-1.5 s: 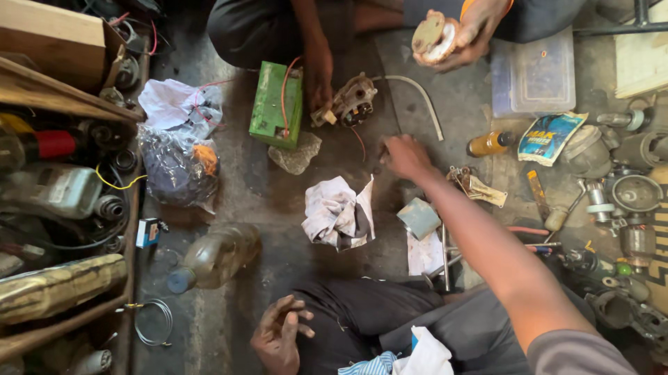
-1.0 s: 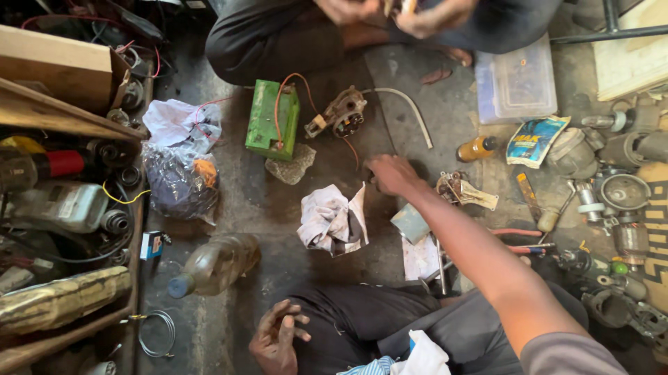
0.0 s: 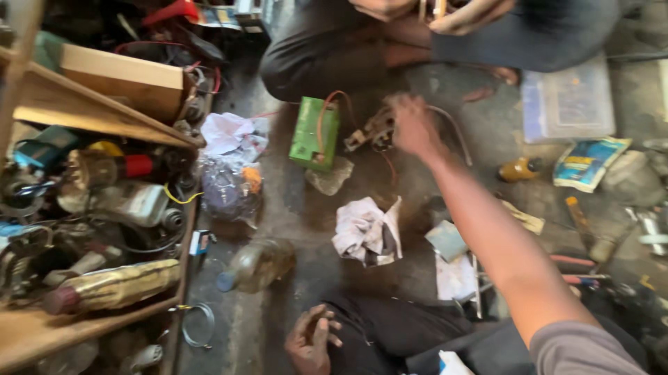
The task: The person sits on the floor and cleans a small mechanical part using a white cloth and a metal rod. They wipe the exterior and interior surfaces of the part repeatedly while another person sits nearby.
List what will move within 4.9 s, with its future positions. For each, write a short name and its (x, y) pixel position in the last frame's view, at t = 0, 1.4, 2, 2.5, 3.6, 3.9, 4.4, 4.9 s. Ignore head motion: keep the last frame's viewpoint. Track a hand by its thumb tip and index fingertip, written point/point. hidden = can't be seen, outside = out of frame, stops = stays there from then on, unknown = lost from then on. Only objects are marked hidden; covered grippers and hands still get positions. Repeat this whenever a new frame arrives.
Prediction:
silver metal gearbox housing: (380, 127) (457, 289) (448, 298) (453, 301) (442, 364) (448, 365) (452, 366) (401, 344)
left hand: (322, 320)/(319, 306) (410, 312)/(426, 302) outside/(423, 319) (424, 353)/(412, 310) (405, 336)/(453, 342) (409, 337)/(455, 341) (411, 339)/(454, 342) (362, 331)/(407, 323)
right hand: (393, 124)/(393, 94) (473, 296)/(465, 269) (478, 288)/(468, 261) (484, 287)/(464, 267) (440, 344)/(427, 319) (446, 356)/(431, 321) (446, 346)/(433, 317) (481, 366)/(467, 336)

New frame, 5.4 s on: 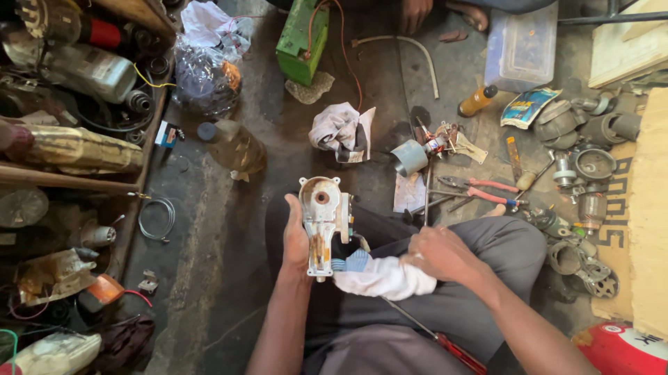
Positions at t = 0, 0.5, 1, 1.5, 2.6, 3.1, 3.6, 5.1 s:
silver metal gearbox housing: (323, 221) (283, 229) (330, 237) (300, 238) (347, 215) (384, 230) (392, 234) (383, 221)
white cloth with blue stripes: (384, 277) (398, 277) (432, 233) (384, 256) (383, 296) stops
stained white rag: (341, 131) (341, 131) (341, 131) (341, 131) (389, 134) (377, 189) (386, 190) (447, 167)
left hand: (288, 197)/(328, 188) (243, 211)/(283, 193) (293, 212)/(336, 200) (257, 217)/(294, 198) (314, 188)/(347, 181) (357, 182)/(386, 182) (365, 184)/(392, 180) (358, 186)/(397, 191)
right hand: (408, 263)/(415, 253) (373, 277)/(361, 259) (458, 233)/(439, 220) (396, 274)/(384, 256) (433, 99)/(417, 101) (393, 199)/(390, 182) (408, 185)/(402, 176) (480, 164)/(480, 148)

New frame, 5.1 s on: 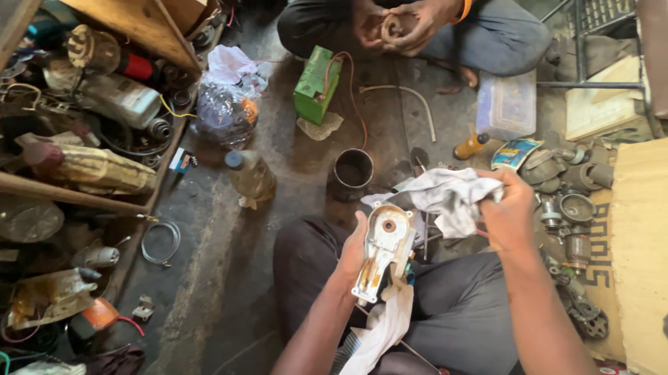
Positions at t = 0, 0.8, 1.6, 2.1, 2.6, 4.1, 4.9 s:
silver metal gearbox housing: (385, 247) (397, 261) (368, 233) (353, 209) (402, 201) (387, 221) (387, 221)
stained white rag: (447, 196) (396, 217) (419, 216) (387, 184) stops
round white toothed gear: (392, 28) (392, 28) (392, 28) (392, 28) (392, 28) (392, 28) (448, 139)
greasy metal disc with shaft: hidden hidden hidden (396, 17) (396, 17) (396, 17) (433, 167)
left hand: (362, 212)/(398, 218) (376, 217)/(388, 219) (340, 206)/(374, 208) (321, 202)/(346, 187) (350, 200)/(352, 189) (303, 192)/(319, 179) (391, 225)/(373, 194)
right hand: (474, 195)/(474, 181) (409, 215)/(407, 206) (423, 203)/(424, 198) (368, 251)/(395, 204) (410, 230)/(428, 199) (404, 62)/(390, 70) (401, 216)/(406, 204)

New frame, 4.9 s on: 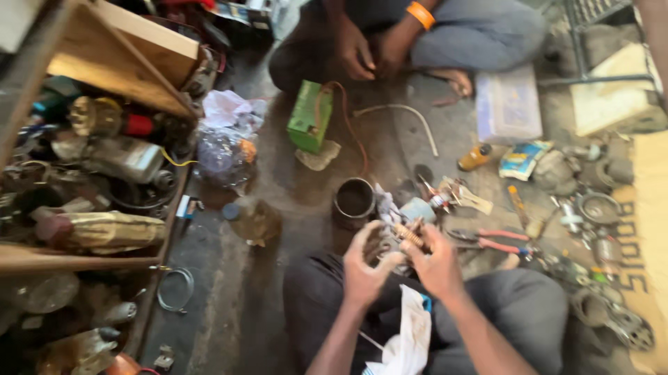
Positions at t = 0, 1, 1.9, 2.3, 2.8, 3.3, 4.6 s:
round white toothed gear: (409, 236) (432, 280) (442, 263) (459, 286) (466, 289) (461, 291) (482, 274)
greasy metal disc with shaft: (414, 229) (443, 284) (470, 261) (498, 291) (522, 304) (507, 304) (418, 279)
left hand: (397, 256)/(376, 225) (409, 296)/(400, 254) (417, 289)/(404, 250) (436, 302)/(424, 261) (443, 306)/(425, 264) (444, 319)/(432, 272) (349, 287)/(377, 263)
right hand: (407, 243)/(410, 230) (449, 273)/(450, 258) (432, 269)/(427, 258) (438, 278)/(433, 276) (462, 291)/(422, 256) (449, 305)/(425, 263) (487, 296)/(466, 256)

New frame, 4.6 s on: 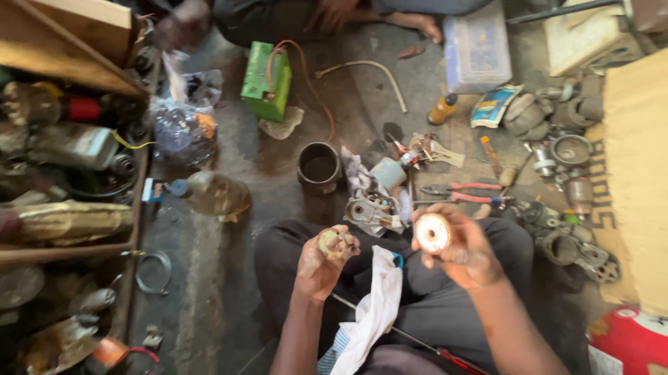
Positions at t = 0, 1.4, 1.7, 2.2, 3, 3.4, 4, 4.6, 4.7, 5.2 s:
white cloth with blue stripes: (372, 310) (372, 310) (384, 321) (383, 309) (364, 242) (337, 251) (337, 235) (356, 241) (359, 243) (389, 265)
round white toothed gear: (432, 232) (433, 143) stops
greasy metal disc with shaft: (338, 245) (358, 224) hidden hidden hidden hidden hidden hidden hidden hidden
left hand: (313, 256)/(345, 230) (369, 224)/(369, 211) (431, 192)/(428, 169) (416, 209)/(423, 182) (360, 236)/(366, 229) (315, 231)/(332, 211) (336, 216)/(342, 200) (359, 221)/(367, 218) (350, 217)/(361, 212) (403, 267)/(402, 238)
right hand: (450, 254)/(431, 214) (396, 263)/(395, 247) (390, 329)/(381, 304) (398, 309)/(390, 300) (390, 281)/(365, 255) (465, 235)/(387, 218) (453, 237)/(381, 214) (422, 289)/(363, 244) (445, 258)/(365, 234) (459, 208)/(414, 171)

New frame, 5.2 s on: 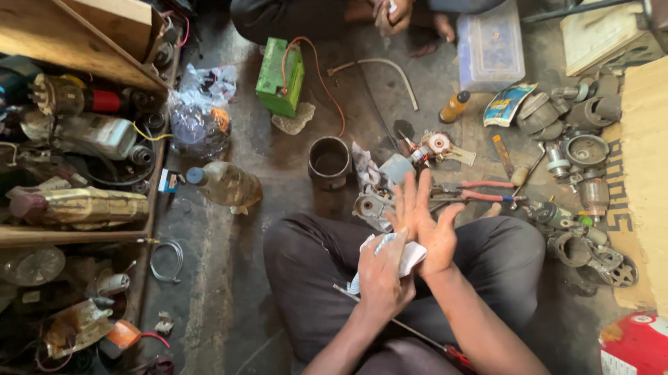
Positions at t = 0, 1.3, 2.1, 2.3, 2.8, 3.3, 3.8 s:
white cloth with blue stripes: (395, 258) (416, 282) (382, 252) (392, 261) (411, 291) (427, 270) (522, 168)
left hand: (409, 262)/(409, 234) (422, 291)/(433, 272) (376, 244)/(377, 222) (394, 266)/(384, 233) (409, 270)/(412, 263) (429, 306)/(415, 263) (328, 302)/(310, 272)
right hand: (466, 206)/(422, 169) (478, 202)/(442, 173) (389, 266)/(389, 238) (399, 266)/(395, 261) (416, 284)/(402, 274) (439, 273)/(445, 255) (523, 171)/(526, 158)

